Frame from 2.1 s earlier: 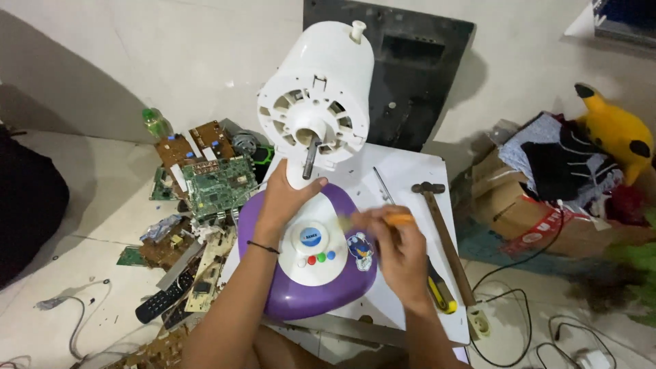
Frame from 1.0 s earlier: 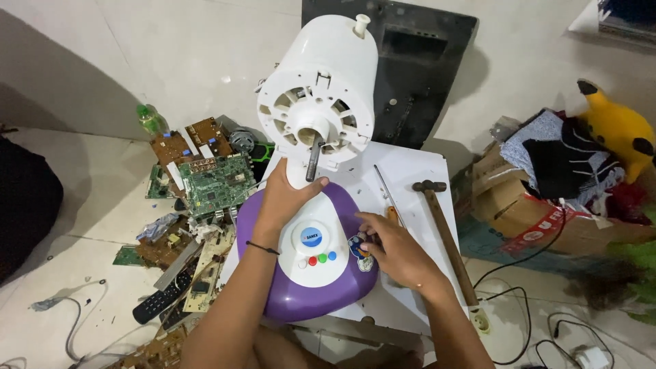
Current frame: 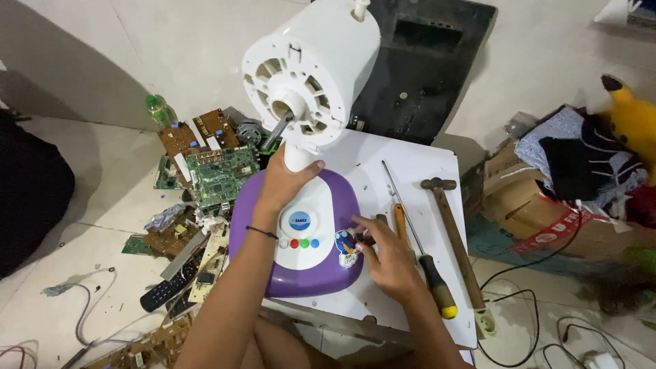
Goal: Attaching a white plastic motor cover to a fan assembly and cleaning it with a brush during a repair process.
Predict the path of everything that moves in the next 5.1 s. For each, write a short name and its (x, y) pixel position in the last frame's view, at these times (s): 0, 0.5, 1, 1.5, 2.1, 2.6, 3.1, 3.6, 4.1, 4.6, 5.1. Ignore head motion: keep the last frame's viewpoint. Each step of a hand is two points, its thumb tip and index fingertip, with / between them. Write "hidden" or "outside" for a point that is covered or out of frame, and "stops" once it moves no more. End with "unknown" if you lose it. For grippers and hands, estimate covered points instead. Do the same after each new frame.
orange-handled paintbrush: (404, 234) (404, 234) (404, 234) (404, 234) (384, 254) (389, 225) (257, 228) (263, 184) (298, 141) hidden hidden
rusty brown metal bar: (382, 222) (385, 233) (385, 236) (380, 227) (380, 235) stops
left hand: (325, 164)/(304, 141) (328, 165)/(306, 143) (327, 169)/(307, 152) (329, 168)/(308, 155) (329, 168)/(309, 157) (322, 172)/(308, 152) (276, 142)/(298, 153) (275, 140)/(299, 152) (282, 145)/(295, 154) stops
right hand: (360, 245)/(353, 220) (386, 235)/(395, 219) (382, 234)/(397, 223) (378, 222)/(385, 212) (387, 247)/(401, 232) (421, 216)/(436, 210) (342, 197)/(332, 204) (333, 184)/(328, 193) (428, 177)/(429, 170) (298, 244)/(287, 239) (317, 232)/(297, 217)

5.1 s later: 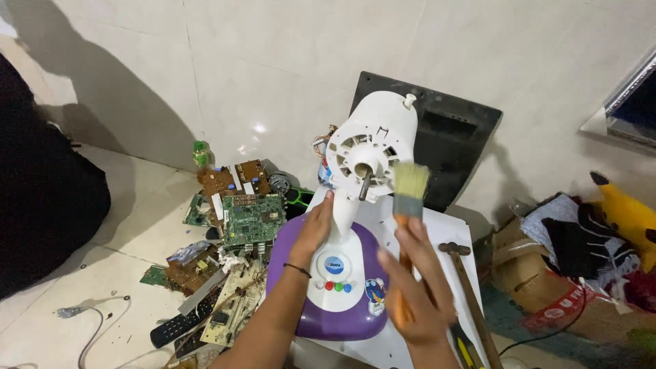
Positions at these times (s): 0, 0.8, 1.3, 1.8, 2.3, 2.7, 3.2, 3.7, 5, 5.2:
orange-handled paintbrush: (407, 236) (434, 262) (503, 124) (528, 44) (541, 94) (431, 279) (357, 273) (345, 264) (405, 219) (406, 208)
right hand: (373, 264)/(363, 248) (418, 261)/(410, 245) (498, 119)/(489, 108) (506, 37)/(487, 36) (514, 105)/(502, 95) (411, 284)/(409, 271) (363, 285)/(341, 268) (347, 284)/(333, 274) (404, 210)/(401, 211) (427, 203)/(415, 199)

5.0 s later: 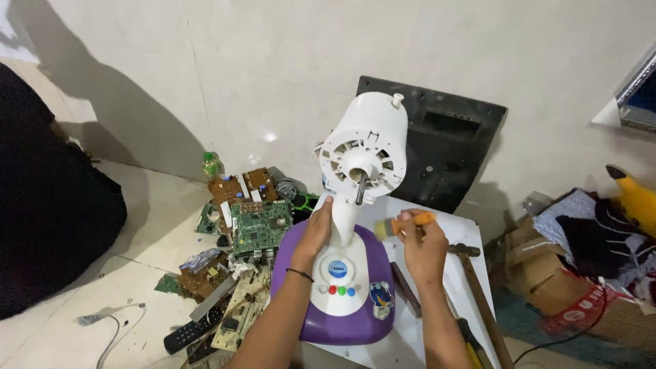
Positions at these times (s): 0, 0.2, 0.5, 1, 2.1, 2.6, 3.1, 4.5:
orange-handled paintbrush: (403, 223) (402, 212) (383, 239) (382, 249) (381, 321) (391, 330) (403, 328) (385, 247)
right hand: (404, 213)/(401, 215) (425, 206)/(414, 202) (381, 244)/(377, 238) (376, 262)/(372, 249) (392, 322)/(388, 325) (410, 341)/(406, 330) (397, 334)/(386, 319) (374, 258)/(369, 247)

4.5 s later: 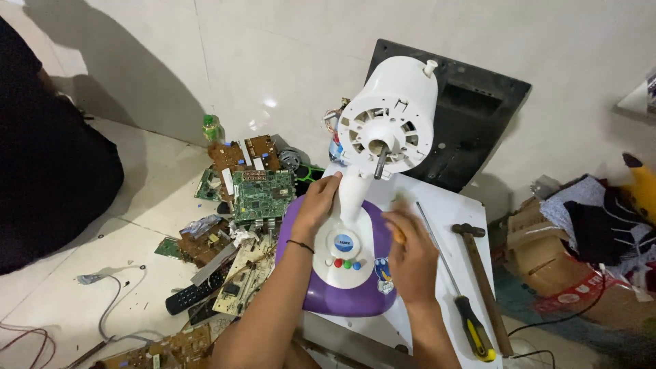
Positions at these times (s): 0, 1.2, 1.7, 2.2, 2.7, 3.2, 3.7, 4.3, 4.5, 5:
orange-handled paintbrush: (398, 221) (377, 236) (400, 251) (389, 276) (392, 275) (306, 236) (287, 302) (281, 330) (293, 332) (315, 334)
left hand: (337, 176)/(340, 182) (285, 163)/(304, 167) (292, 163)/(311, 170) (301, 162)/(315, 167) (339, 255)/(346, 266) (306, 258)/(308, 235) (270, 323)/(276, 315) outside/(261, 345) outside outside/(301, 339)
right hand: (385, 232)/(381, 221) (384, 236)/(379, 234) (407, 256)/(401, 245) (406, 285)/(404, 272) (411, 291)/(413, 287) (390, 293)/(382, 287) (395, 292)/(388, 289) (404, 292)/(397, 292) (410, 290)/(401, 292) outside/(304, 340)

